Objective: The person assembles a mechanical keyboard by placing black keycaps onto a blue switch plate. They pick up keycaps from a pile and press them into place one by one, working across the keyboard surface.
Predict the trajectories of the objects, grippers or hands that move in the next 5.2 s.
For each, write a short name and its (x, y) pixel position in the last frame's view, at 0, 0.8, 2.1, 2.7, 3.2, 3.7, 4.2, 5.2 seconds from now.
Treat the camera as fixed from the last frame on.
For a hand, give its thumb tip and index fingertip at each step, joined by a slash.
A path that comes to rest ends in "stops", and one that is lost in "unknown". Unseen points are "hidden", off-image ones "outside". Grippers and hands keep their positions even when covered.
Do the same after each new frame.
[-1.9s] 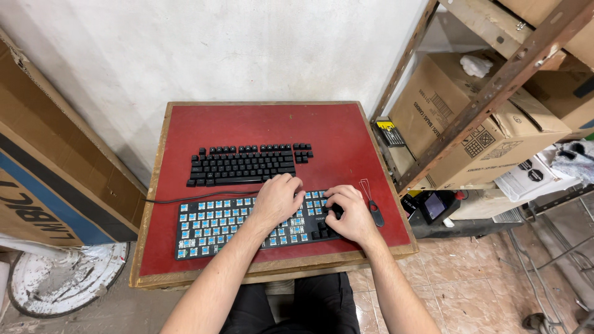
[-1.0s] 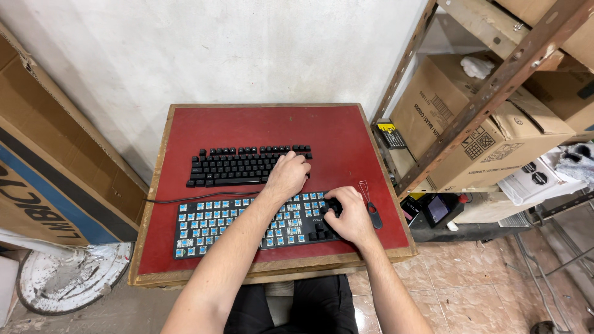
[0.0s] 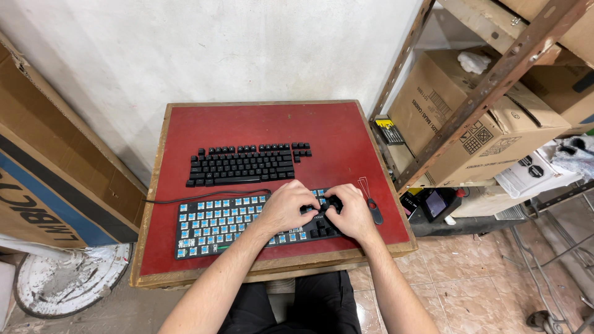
black keycap: (297, 160) (297, 160) (297, 160) (308, 171) (299, 195) (303, 211) (304, 209) (310, 209)
left hand: (313, 213)/(316, 209) (314, 214)/(314, 209) (302, 175)/(297, 163) (309, 177)/(308, 175) (305, 199)/(307, 196) (308, 214)/(308, 211) (307, 213)/(305, 211) (296, 157)/(294, 153)

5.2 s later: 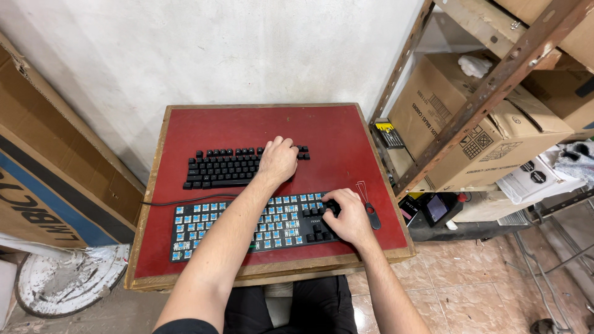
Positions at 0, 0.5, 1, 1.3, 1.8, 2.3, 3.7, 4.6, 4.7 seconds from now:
black keycap: (296, 156) (296, 156) (298, 182) (301, 203) (305, 206) (305, 206) (306, 206) hidden hidden
black keycap: (301, 156) (301, 156) (301, 156) (301, 156) (301, 156) (301, 156) (305, 165) (314, 204) (313, 204)
left hand: (294, 160)/(293, 156) (293, 158)/(295, 157) (302, 185)/(303, 182) (303, 206)/(305, 205) (306, 207)/(306, 208) (299, 203)/(302, 206) (304, 172)/(302, 169) (309, 206)/(311, 207) (306, 205)/(310, 207)

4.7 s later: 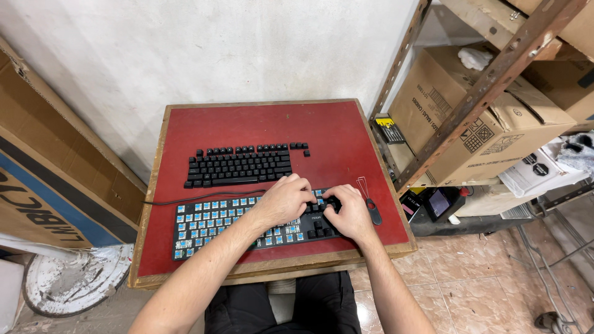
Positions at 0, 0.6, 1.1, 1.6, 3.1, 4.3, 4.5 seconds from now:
black keycap: (306, 153) (306, 153) (306, 153) (306, 153) (320, 201) stops
left hand: (306, 202)/(310, 203) (301, 201)/(309, 203) (308, 202)/(311, 199) (310, 206)/(310, 204) (309, 209)/(308, 209) (302, 211)/(310, 208) (301, 214)/(303, 212)
right hand: (330, 207)/(324, 198) (330, 207)/(324, 197) (327, 199)/(323, 189) (317, 168)/(311, 159) (325, 202)/(320, 198) (329, 208)/(323, 201) (328, 210)/(325, 207)

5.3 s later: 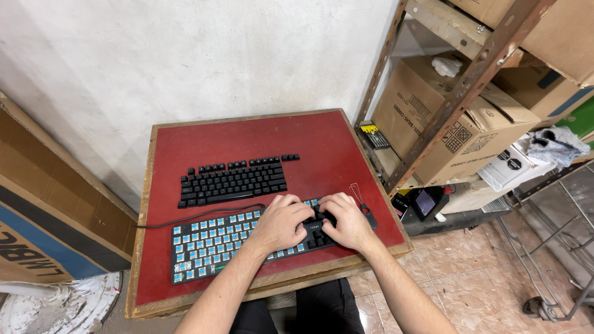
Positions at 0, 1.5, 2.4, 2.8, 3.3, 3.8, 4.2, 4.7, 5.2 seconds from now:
black keycap: (296, 157) (296, 157) (311, 178) (315, 192) (316, 202) stops
black keycap: (291, 157) (291, 157) (291, 157) (291, 157) (291, 157) (291, 157) (291, 157) (290, 159) (301, 169)
left hand: (300, 225)/(311, 214) (302, 222)/(301, 219) (302, 223)/(301, 220) (302, 222)/(301, 220) (302, 221)/(300, 221) (296, 184)/(294, 186) (286, 162)/(285, 157) (288, 161)/(288, 157) (300, 173)/(301, 167)
right hand: (325, 220)/(322, 216) (304, 184)/(303, 167) (312, 181)/(313, 179) (317, 195)/(316, 190) (319, 202)/(313, 200) (323, 202)/(313, 201) stops

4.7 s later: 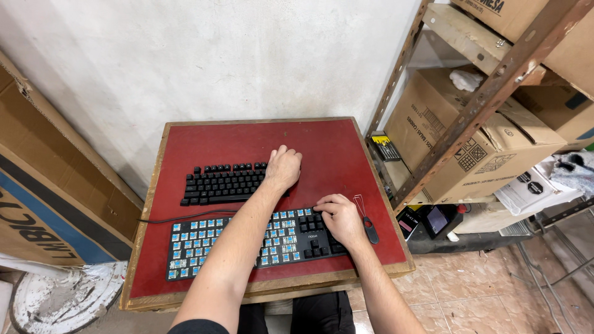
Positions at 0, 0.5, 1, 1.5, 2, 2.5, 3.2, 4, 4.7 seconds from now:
black keycap: (297, 165) (306, 177) (306, 206) (309, 212) stops
black keycap: (290, 164) (290, 164) (290, 164) (290, 164) (290, 164) (290, 164) (290, 164) (294, 163) (302, 168)
left hand: (296, 167)/(296, 163) (306, 180)/(306, 174) (305, 211)/(306, 205) (307, 213)/(308, 212) (303, 208)/(304, 209) (300, 205)/(305, 208) (299, 206)/(305, 211) (292, 166)/(293, 163) (300, 173)/(304, 168)
right hand: (327, 210)/(315, 209) (326, 210)/(315, 209) (326, 211)/(316, 210) (326, 210)/(317, 210) (327, 209)/(316, 209) (327, 210)/(317, 211) (328, 208)/(317, 210) (321, 216)/(309, 203) (319, 218)/(312, 212)

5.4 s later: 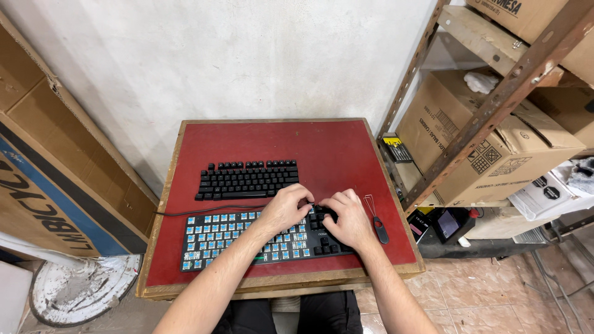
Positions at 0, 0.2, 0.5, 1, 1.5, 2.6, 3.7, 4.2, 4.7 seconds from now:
left hand: (308, 208)/(312, 202) (309, 213)/(312, 207) (310, 215)/(312, 210) (306, 213)/(312, 212) (302, 211)/(313, 200) (303, 212)/(311, 206) (304, 211)/(310, 207) (279, 207)/(276, 207) (280, 209)/(277, 211)
right hand: (327, 217)/(321, 207) (326, 218)/(322, 208) (328, 218)/(322, 209) (328, 219)/(324, 203) (328, 217)/(323, 209) (326, 216)/(321, 200) (326, 216)/(322, 210) (325, 213)/(325, 200) (317, 193)/(318, 186)

